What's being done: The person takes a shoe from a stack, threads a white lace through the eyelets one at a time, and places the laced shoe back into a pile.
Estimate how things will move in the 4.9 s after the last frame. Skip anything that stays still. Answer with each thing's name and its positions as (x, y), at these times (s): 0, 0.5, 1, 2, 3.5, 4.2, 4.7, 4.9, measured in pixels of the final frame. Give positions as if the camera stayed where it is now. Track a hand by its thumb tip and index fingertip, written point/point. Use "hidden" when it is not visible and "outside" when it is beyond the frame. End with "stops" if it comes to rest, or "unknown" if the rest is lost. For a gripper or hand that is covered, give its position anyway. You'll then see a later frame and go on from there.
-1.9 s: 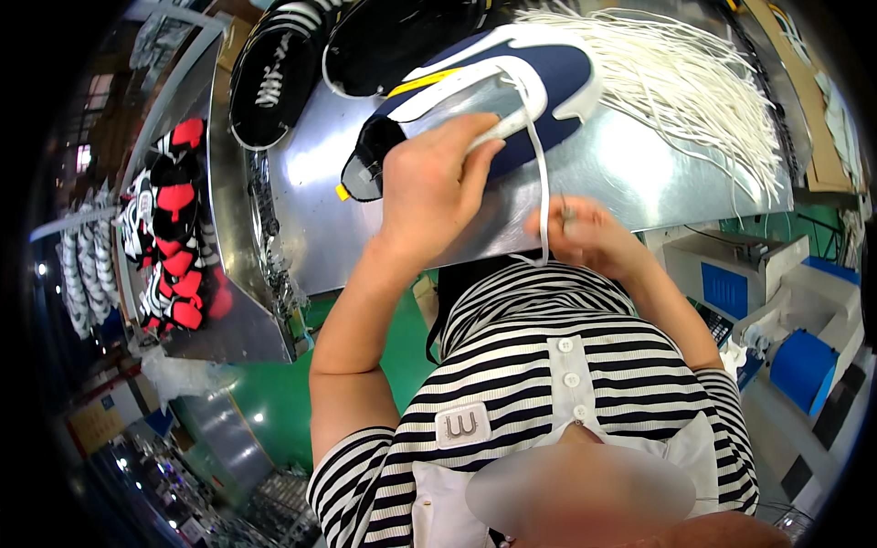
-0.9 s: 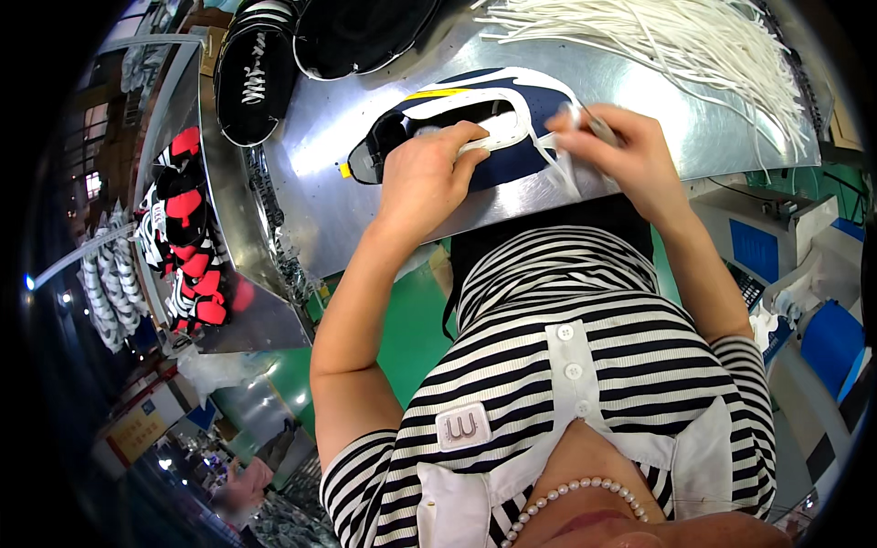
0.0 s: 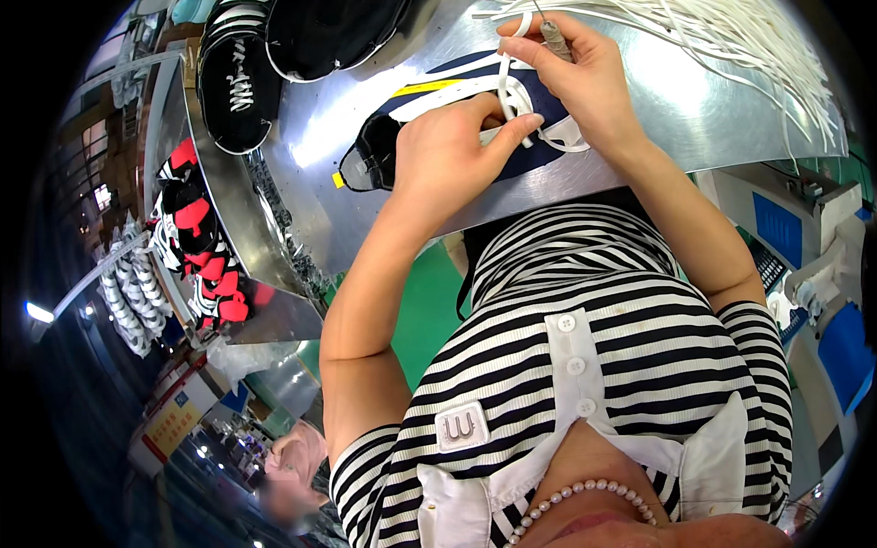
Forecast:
navy and white sneaker with yellow stripe: (466, 110) (472, 112) (475, 113) (462, 124) (499, 83) (496, 90) (494, 105) (499, 108)
white shoelace: (510, 89) (537, 112) (538, 105) (559, 184) (537, 123) (551, 95) (557, 122) (558, 131)
lacing awl with taped handle: (554, 38) (586, 141) (560, 136) (596, 80) (618, 50) (583, 61) (563, 88) (577, 100)
left hand: (525, 121)/(506, 119) (514, 114)/(494, 111) (517, 135)/(512, 114) (529, 146)/(524, 146) (541, 211)/(537, 212) (494, 127)/(473, 107) (523, 89)/(517, 93) (522, 94)/(513, 93)
right hand: (510, 44)/(502, 34) (559, 138)/(567, 133) (550, 134)/(558, 129) (549, 112)/(573, 69) (594, 49)/(619, 45) (549, 72)/(544, 57) (540, 105)/(550, 67) (564, 102)/(570, 92)

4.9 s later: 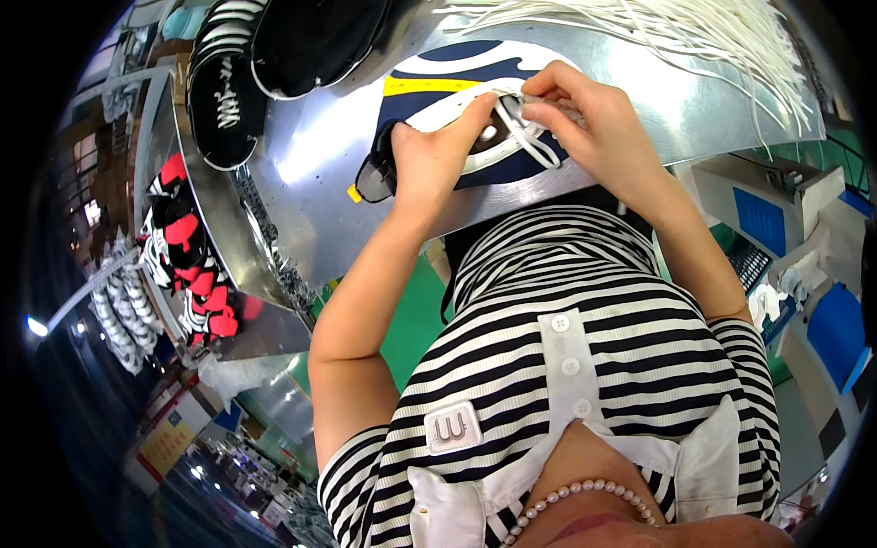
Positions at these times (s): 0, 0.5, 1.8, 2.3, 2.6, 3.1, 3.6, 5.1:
navy and white sneaker with yellow stripe: (469, 116) (478, 112) (477, 138) (479, 132) (477, 132) (473, 148) (476, 163) (484, 136)
white shoelace: (523, 134) (573, 182) (549, 158) (509, 143) (496, 145) (561, 206) (520, 173) (532, 142)
lacing awl with taped handle: (540, 104) hidden (545, 126) (535, 157) (530, 154) (522, 148) (530, 122) (592, 129)
left hand: (489, 102)/(482, 102) (485, 105)/(496, 120) (501, 155)/(477, 144) (499, 163)/(480, 148) (506, 168)/(482, 146) (511, 193)/(498, 186) (515, 184)/(453, 120) (464, 157)/(437, 116)
right hand: (528, 107)/(533, 97) (512, 96)/(514, 84) (542, 134)/(538, 111) (530, 160)/(535, 151) (521, 162)/(527, 147) (511, 158)/(506, 146) (498, 132)/(489, 119) (549, 139)/(569, 130)

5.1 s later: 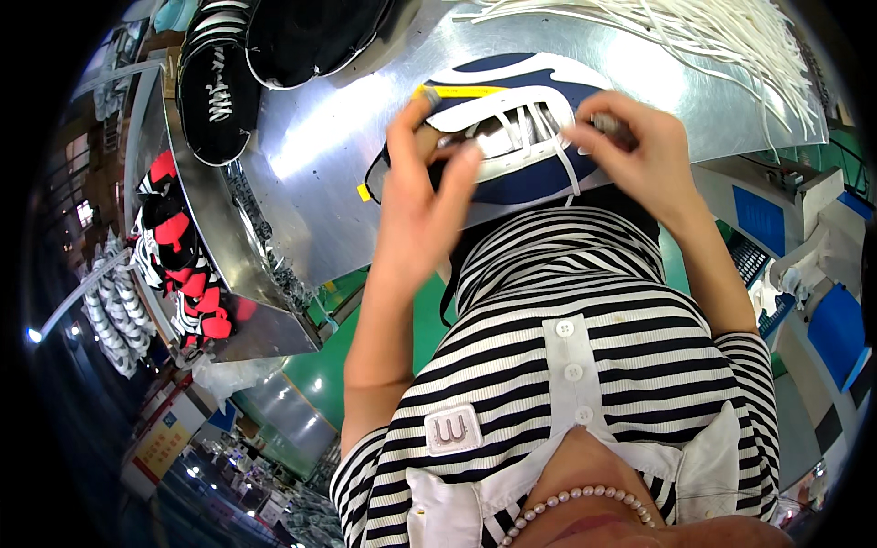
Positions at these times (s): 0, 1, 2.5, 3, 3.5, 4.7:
navy and white sneaker with yellow stripe: (496, 130) (480, 105) (485, 104) (487, 102) (491, 101) (487, 128)
white shoelace: (545, 137) (546, 132) (536, 92) (555, 106) (556, 101) (527, 166)
lacing awl with taped handle: (608, 126) (588, 180) (581, 64) (584, 134) (578, 146) hidden
left hand: (475, 152)/(445, 107) (496, 131)/(494, 106) (528, 132)/(500, 113) (528, 130)/(506, 111) (530, 126)/(501, 108) (503, 160)/(506, 155)
right hand: (564, 134)/(584, 125) (550, 220)/(548, 212) (545, 65)/(541, 52) (579, 143)/(584, 132) (575, 154)/(580, 142) (534, 138)/(525, 122)

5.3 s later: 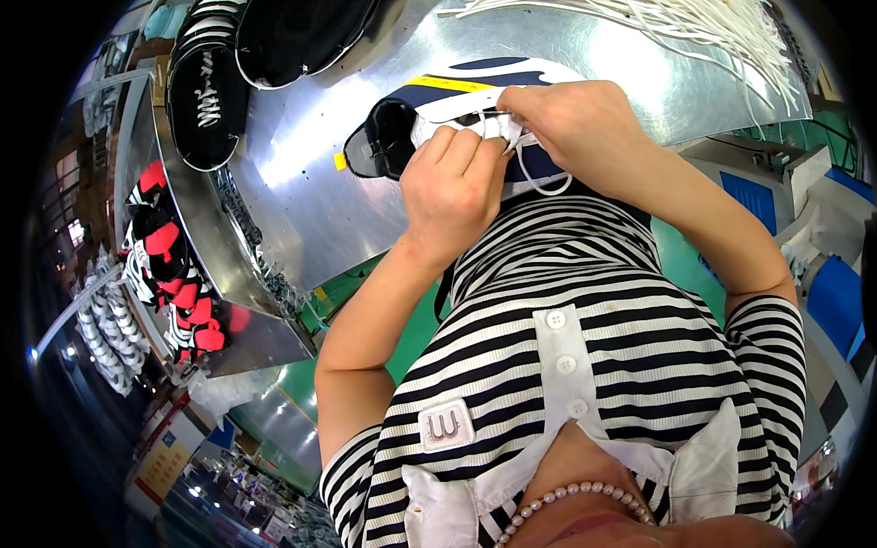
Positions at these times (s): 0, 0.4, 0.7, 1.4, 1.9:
navy and white sneaker with yellow stripe: (473, 121) (480, 124) (489, 122) (464, 139) (472, 133)
white shoelace: (521, 153) (531, 154) (558, 105) (505, 139) (512, 135)
lacing awl with taped handle: (502, 111) (530, 97) (528, 94) (521, 87) (537, 114)
left hand: (500, 156)/(501, 150) (504, 155)/(504, 148) (513, 163)/(512, 141) (491, 118)/(450, 91) (496, 122)/(449, 91)
right hand: (523, 123)/(512, 111) (509, 113)/(505, 101) outside (489, 104)/(485, 86) (528, 117)/(536, 111)

